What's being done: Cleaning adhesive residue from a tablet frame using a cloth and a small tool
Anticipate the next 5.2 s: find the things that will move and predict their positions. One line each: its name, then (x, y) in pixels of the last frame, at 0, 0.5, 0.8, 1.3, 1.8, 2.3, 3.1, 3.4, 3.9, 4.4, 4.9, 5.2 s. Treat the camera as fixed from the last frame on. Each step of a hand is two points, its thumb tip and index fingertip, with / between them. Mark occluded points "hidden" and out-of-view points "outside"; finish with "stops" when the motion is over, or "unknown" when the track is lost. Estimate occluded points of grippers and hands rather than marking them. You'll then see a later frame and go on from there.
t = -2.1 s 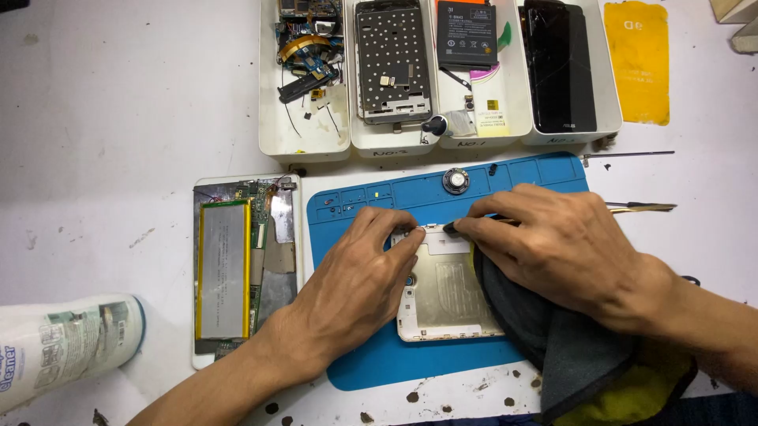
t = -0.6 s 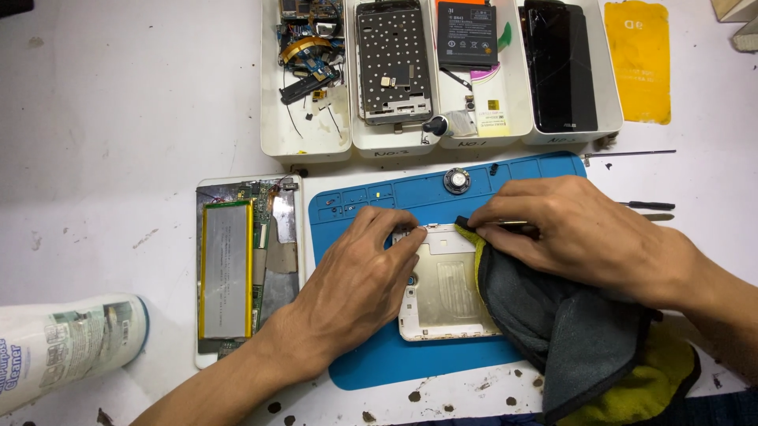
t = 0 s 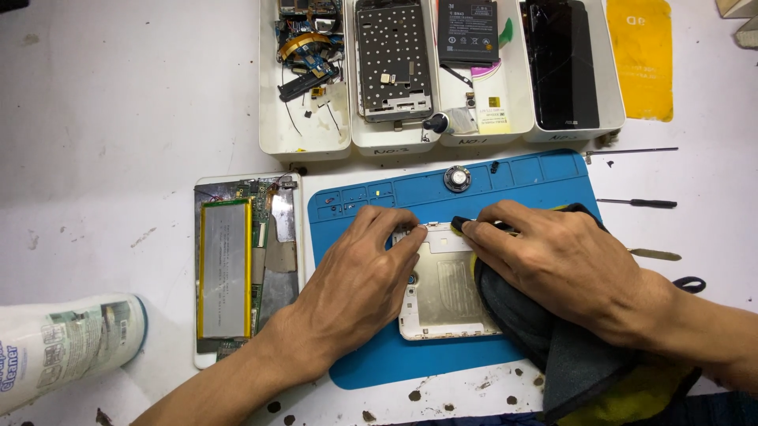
thin metal spudger: (568, 239) (569, 249) (566, 242) (566, 241) (573, 238) (567, 238) (564, 238) (564, 239) (599, 237) (583, 245) (577, 244) (565, 242)
right hand: (476, 247)/(468, 225) (490, 253)/(472, 233) (491, 245)/(467, 227) (500, 241)/(469, 225) (492, 247)/(474, 230) (498, 245)/(471, 231) (493, 242)/(468, 227) (494, 242)/(468, 228) (498, 242)/(495, 226) (498, 247)/(482, 228) (488, 248)/(481, 232) (478, 245)/(468, 228)

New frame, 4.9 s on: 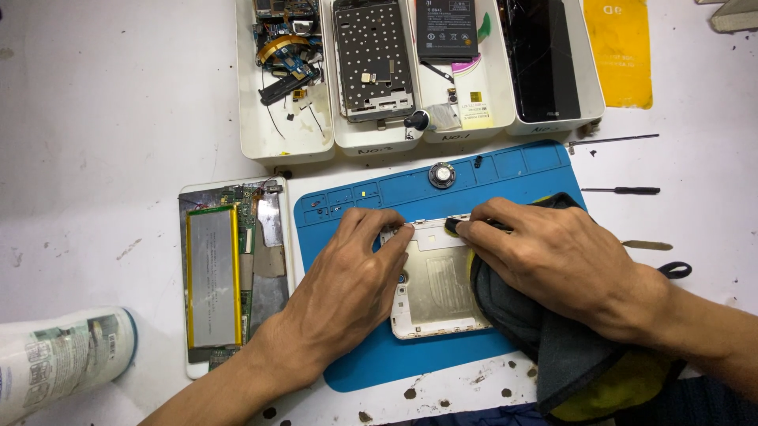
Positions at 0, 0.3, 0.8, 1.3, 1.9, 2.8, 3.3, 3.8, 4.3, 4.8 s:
thin metal spudger: (561, 235) (549, 234) (545, 225) (537, 223) (531, 217) (533, 219) (542, 217) (548, 205) (542, 209) (540, 215)
right hand: (475, 244)/(467, 228) (464, 241)/(454, 225) (459, 238)/(450, 224) (450, 235)/(447, 225) (447, 239)/(435, 226) (449, 238)/(441, 226) (454, 236)/(451, 224) (449, 220)/(440, 201) (449, 233)/(437, 218) (464, 240)/(434, 226)

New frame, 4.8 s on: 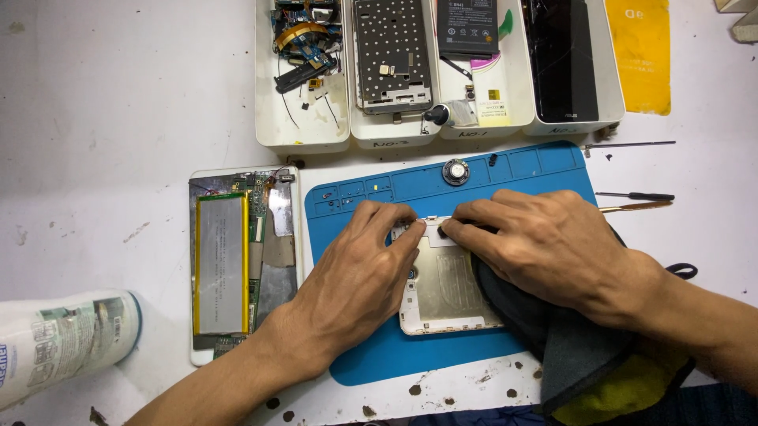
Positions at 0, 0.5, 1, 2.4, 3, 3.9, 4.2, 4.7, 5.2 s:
thin metal spudger: (557, 215) (555, 219) (557, 216) (564, 228) (564, 220) (561, 220) (560, 220) (576, 228) (570, 229)
right hand: (477, 237)/(447, 222) (471, 228)/(450, 215) (470, 234)/(448, 216) (471, 237)/(457, 214) (470, 236)/(461, 217) (468, 234)/(459, 215) (466, 235)/(456, 216) (485, 230)/(471, 215) (479, 234)/(461, 212)

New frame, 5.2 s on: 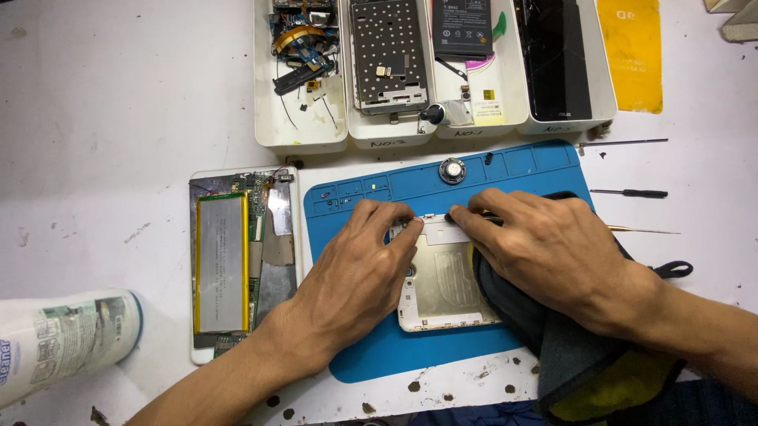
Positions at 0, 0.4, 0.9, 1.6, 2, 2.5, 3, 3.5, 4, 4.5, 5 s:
gray and yellow cloth: (576, 340) (579, 337) (583, 336) (581, 326) (577, 325) (578, 325) (575, 327) (575, 327) (576, 322) (575, 327) (574, 329)
thin metal spudger: (564, 225) (570, 221) (585, 219) (580, 220) (557, 218) (573, 218) (551, 217) (556, 216) (563, 208) (565, 222) (554, 240)
left hand: (404, 244)/(417, 227) (406, 244)/(417, 225) (419, 271)/(416, 222) (427, 307)/(428, 248) stops
right hand: (474, 231)/(457, 210) (477, 232)/(464, 211) (488, 234)/(477, 212) (493, 230)/(475, 215) (479, 228)/(459, 214) (489, 232)/(470, 214) (468, 229)/(453, 217) (477, 231)/(455, 219) (473, 232)/(456, 216) (488, 227)/(462, 213) (482, 241)/(457, 219)

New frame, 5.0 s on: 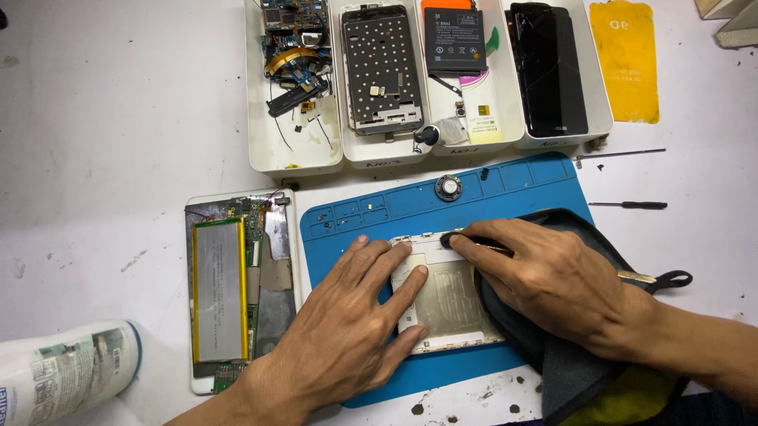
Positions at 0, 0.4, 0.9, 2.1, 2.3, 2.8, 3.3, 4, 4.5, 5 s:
thin metal spudger: (552, 260) (548, 266) (501, 243) (488, 240) (551, 258) (540, 253) (540, 250) (534, 251) stops
right hand: (480, 261)/(454, 240) (479, 252)/(450, 235) (484, 268)/(460, 243) (470, 256)/(445, 238) (471, 262)/(453, 242) (465, 258)/(442, 242) (460, 258)/(442, 240) (458, 260)/(437, 241) stops

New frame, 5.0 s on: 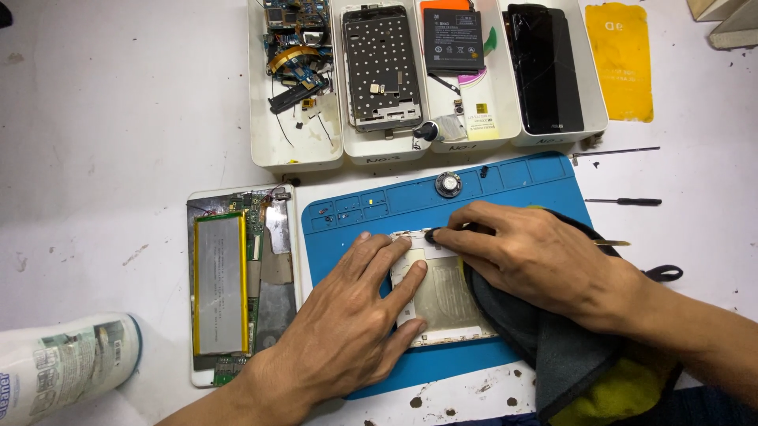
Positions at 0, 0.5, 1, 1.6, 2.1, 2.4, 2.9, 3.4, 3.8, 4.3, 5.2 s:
thin metal spudger: (531, 239) (521, 242) (535, 242) (525, 241) (529, 242) (526, 246) (545, 245) (535, 244) (533, 243) (521, 242) (541, 245)

